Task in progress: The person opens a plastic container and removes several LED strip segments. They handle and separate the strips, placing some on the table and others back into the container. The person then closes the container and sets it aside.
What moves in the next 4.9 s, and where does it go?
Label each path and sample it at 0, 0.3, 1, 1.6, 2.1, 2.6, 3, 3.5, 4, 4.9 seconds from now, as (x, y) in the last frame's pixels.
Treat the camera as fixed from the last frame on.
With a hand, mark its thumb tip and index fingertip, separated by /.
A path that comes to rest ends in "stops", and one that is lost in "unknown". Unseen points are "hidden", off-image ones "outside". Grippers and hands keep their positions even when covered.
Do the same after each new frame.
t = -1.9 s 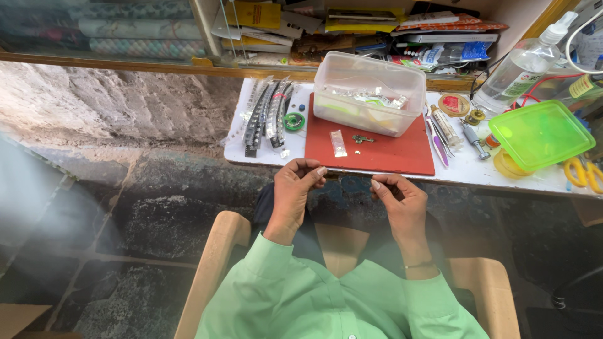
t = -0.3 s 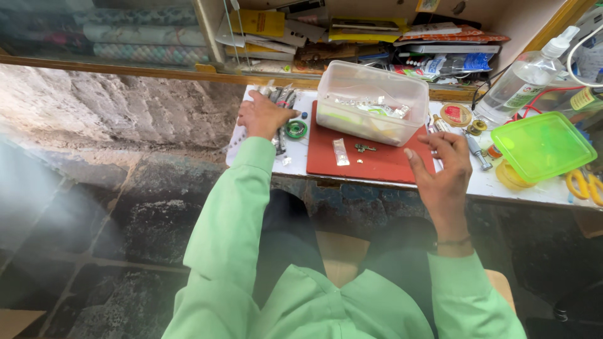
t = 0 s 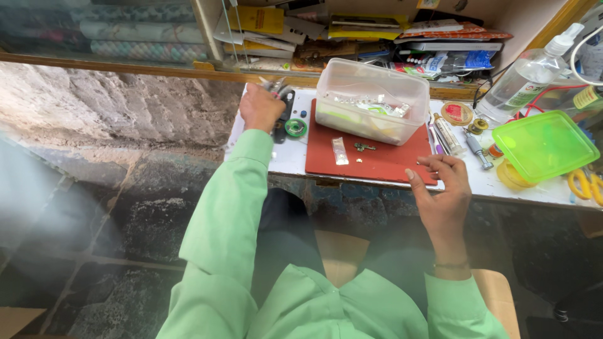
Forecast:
bunch of black and silver strips: (273, 102) (263, 104) (255, 106) (281, 37) (396, 80) (386, 99) (375, 97) stops
left hand: (278, 104)/(255, 93) (267, 101)/(243, 93) (259, 103)/(235, 91) (280, 46)/(265, 18) (370, 83)/(398, 65) (368, 110)/(386, 80) (347, 70)/(340, 55) (365, 70)/(356, 63) (363, 89)/(355, 75) (328, 98)/(322, 86)
right hand: (409, 172)/(422, 158) (412, 182)/(423, 169) (416, 190)/(424, 180) (417, 194)/(425, 184) (440, 201)/(448, 191) (461, 199)/(470, 190) (482, 197)/(494, 189) (367, 170)/(375, 162) (345, 153)/(354, 154) (509, 172)/(524, 162)

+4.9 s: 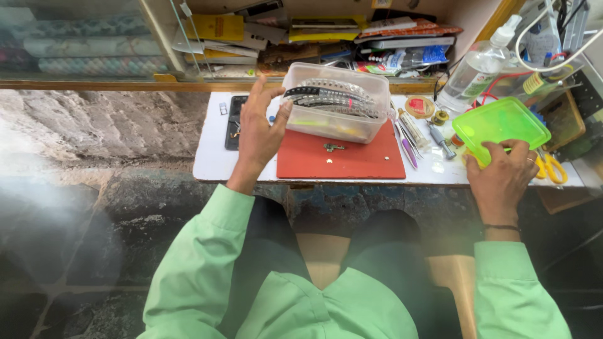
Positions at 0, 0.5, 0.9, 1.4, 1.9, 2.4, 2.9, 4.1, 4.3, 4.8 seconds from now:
green plastic lid: (501, 129) (530, 116) (380, 87) (338, 88) (338, 86) (339, 84) (339, 85) (340, 86) (340, 85) (337, 78)
clear plastic container: (335, 105) (335, 105) (335, 105) (335, 105) (332, 104) (332, 97) (334, 96) (337, 89) (337, 89) (332, 87)
left hand: (291, 103)/(284, 91) (284, 107)/(278, 94) (283, 80)/(288, 76) (294, 78)/(286, 71) (297, 61)/(298, 67) (294, 57)/(295, 62) (296, 61)/(298, 73) (344, 56)/(330, 66) (344, 56)/(333, 60) (312, 32)/(303, 26)
right hand: (471, 162)/(483, 152) (540, 152)/(546, 147) (443, 116)/(440, 116) (388, 96)/(394, 93) (387, 80)/(390, 84) (387, 75)/(383, 80) (385, 69)/(383, 78) (348, 64)/(357, 75) (351, 62)/(360, 61) (375, 127)/(392, 61)

